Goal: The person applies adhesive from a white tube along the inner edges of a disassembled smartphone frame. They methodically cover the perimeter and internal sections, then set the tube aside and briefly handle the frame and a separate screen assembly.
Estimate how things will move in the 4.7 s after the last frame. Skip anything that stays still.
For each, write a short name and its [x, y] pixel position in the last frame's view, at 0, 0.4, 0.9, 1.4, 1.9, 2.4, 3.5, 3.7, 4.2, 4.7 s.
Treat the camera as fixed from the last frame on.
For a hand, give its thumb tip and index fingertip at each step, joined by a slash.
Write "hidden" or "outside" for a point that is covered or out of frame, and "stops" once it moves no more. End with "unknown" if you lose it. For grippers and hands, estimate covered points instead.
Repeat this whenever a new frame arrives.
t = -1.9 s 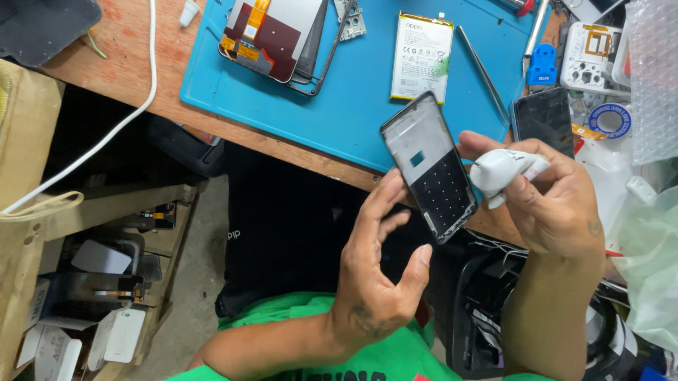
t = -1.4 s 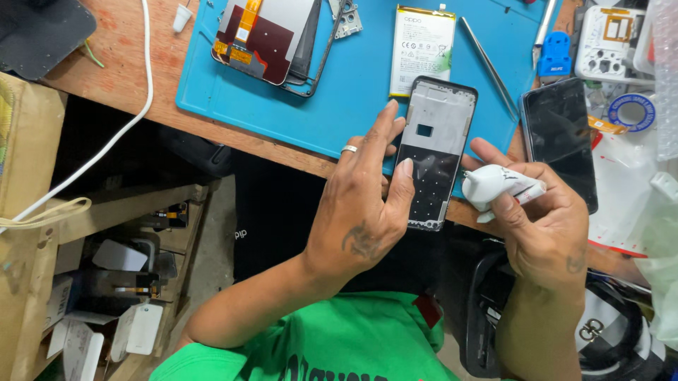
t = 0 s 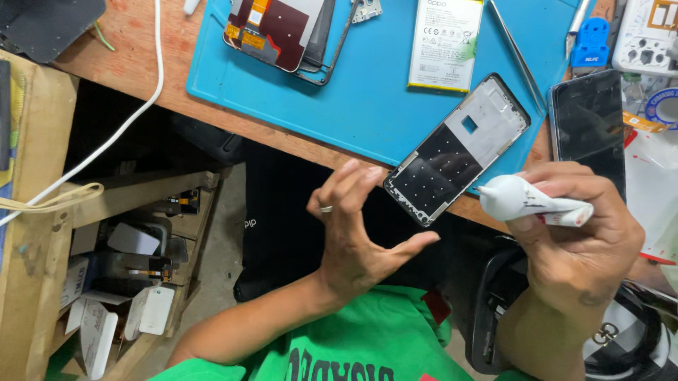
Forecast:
black and silver smartphone frame: [458, 150] [458, 152] [447, 144] [445, 140] stops
white adhesive tube: [527, 201] [524, 194] [450, 165] [428, 157] [422, 158] [421, 157] [418, 153] stops
left hand: [433, 236]/[375, 174] [412, 217]/[377, 144] [405, 215]/[357, 123] [400, 214]/[353, 130] stops
right hand: [509, 207]/[539, 198] [503, 198]/[533, 187] [435, 176]/[453, 153] [421, 169]/[428, 144] [428, 170]/[427, 148] [422, 167]/[425, 148] [419, 163]/[421, 141] [417, 167]/[423, 144] [418, 164]/[422, 143] [422, 164]/[424, 145]

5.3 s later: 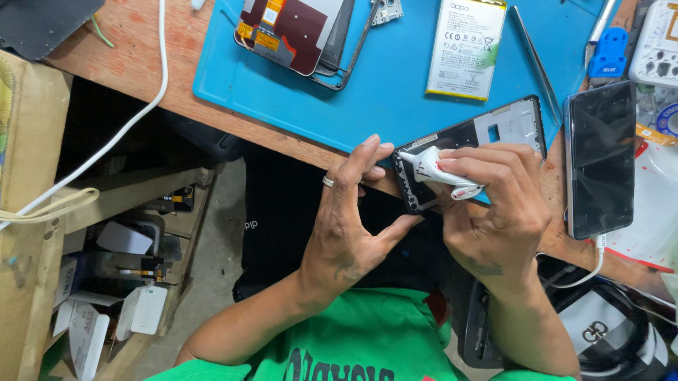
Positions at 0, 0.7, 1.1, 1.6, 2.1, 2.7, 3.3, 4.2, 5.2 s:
white adhesive tube: [440, 171] [434, 175] [430, 179] [430, 181] [428, 182] [430, 182] [438, 179] [439, 178] [449, 176]
right hand: [436, 175]/[446, 161] [441, 183]/[446, 168] [433, 185]/[442, 173] [431, 188]/[443, 180] [430, 187]/[443, 180] [429, 188]/[443, 182] [433, 184]/[447, 177] [433, 179]/[450, 176] [437, 179]/[460, 176]

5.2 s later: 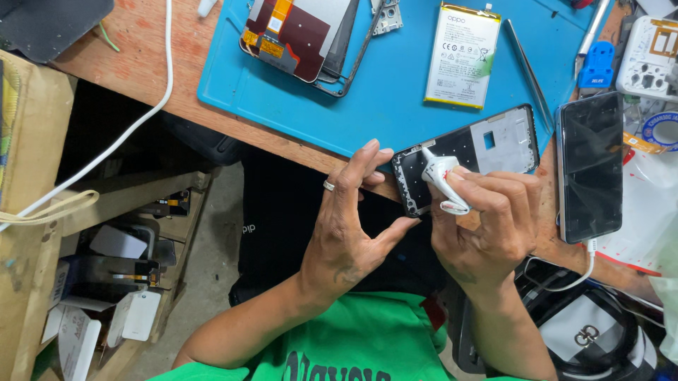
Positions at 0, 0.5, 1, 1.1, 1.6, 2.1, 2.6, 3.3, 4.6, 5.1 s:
white adhesive tube: [444, 178] [450, 175] [453, 175] [457, 172] [458, 172] [465, 170] [461, 171] [470, 167] [481, 162] [487, 162]
right hand: [432, 180]/[455, 177] [439, 180]/[460, 173] [441, 178]/[464, 173] [443, 177]/[467, 172] [445, 178]/[471, 172] [452, 172]/[474, 169] [452, 176]/[475, 170] [456, 172]/[481, 166] [467, 167]/[493, 164] [471, 166]/[497, 163]

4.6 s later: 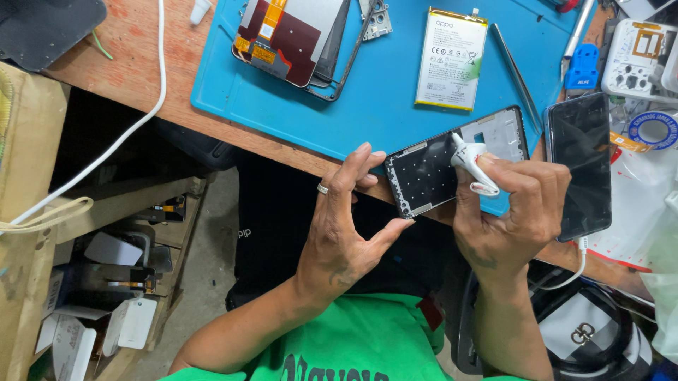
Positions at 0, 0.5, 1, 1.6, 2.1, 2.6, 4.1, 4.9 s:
white adhesive tube: [472, 163] [478, 162] [486, 159] [489, 157] [489, 157] [503, 153] [518, 150] [518, 150]
right hand: [460, 168]/[484, 164] [463, 167]/[489, 163] [471, 162]/[496, 159] [476, 162]/[499, 160] [477, 163]/[500, 163] [487, 160]/[512, 157] [500, 153]/[524, 154] [503, 155]/[525, 152]

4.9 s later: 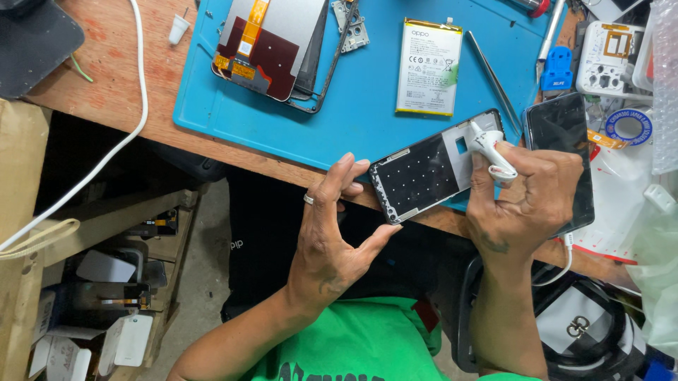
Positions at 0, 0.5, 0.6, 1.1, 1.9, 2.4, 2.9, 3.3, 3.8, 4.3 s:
white adhesive tube: [493, 151] [500, 148] [496, 148] [503, 147] [510, 144] [514, 143] [514, 144] [515, 144] [502, 148] [617, 189]
right hand: [479, 156]/[499, 153] [483, 152]/[505, 150] [484, 153]/[504, 150] [487, 152]/[509, 149] [493, 147]/[511, 146] [494, 144]/[515, 147] [495, 144]/[515, 147] [496, 145]/[515, 149] [487, 151]/[507, 151] [608, 194]/[640, 198]

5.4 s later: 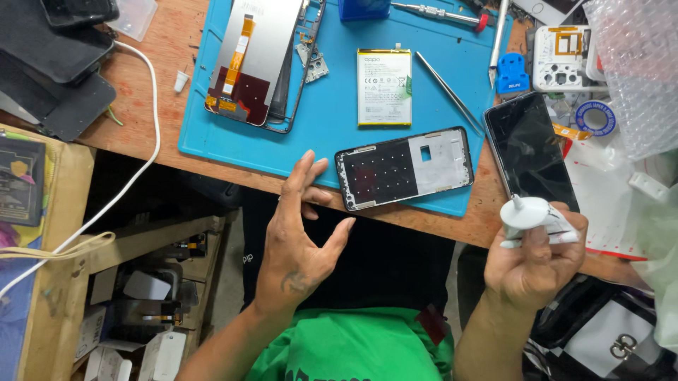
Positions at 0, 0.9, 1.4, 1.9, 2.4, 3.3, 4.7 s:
white adhesive tube: [534, 219] [512, 224] [518, 204] [523, 208] [514, 211] [493, 218] [485, 226]
small white tube cap with pin: [181, 81] [161, 69] [349, 178] [456, 199] [456, 198] [446, 209] hidden
left hand: [353, 224]/[305, 150] [157, 73]/[148, 80] [340, 192]/[333, 187] [461, 208]/[455, 194] [467, 205]/[463, 198] [436, 214]/[445, 204] [438, 236]/[433, 234]
right hand: [538, 227]/[543, 233] [508, 241]/[519, 225] [518, 220]/[524, 197] [522, 222]/[521, 192] [517, 226]/[511, 198] [487, 234]/[495, 210] [474, 242]/[485, 213]

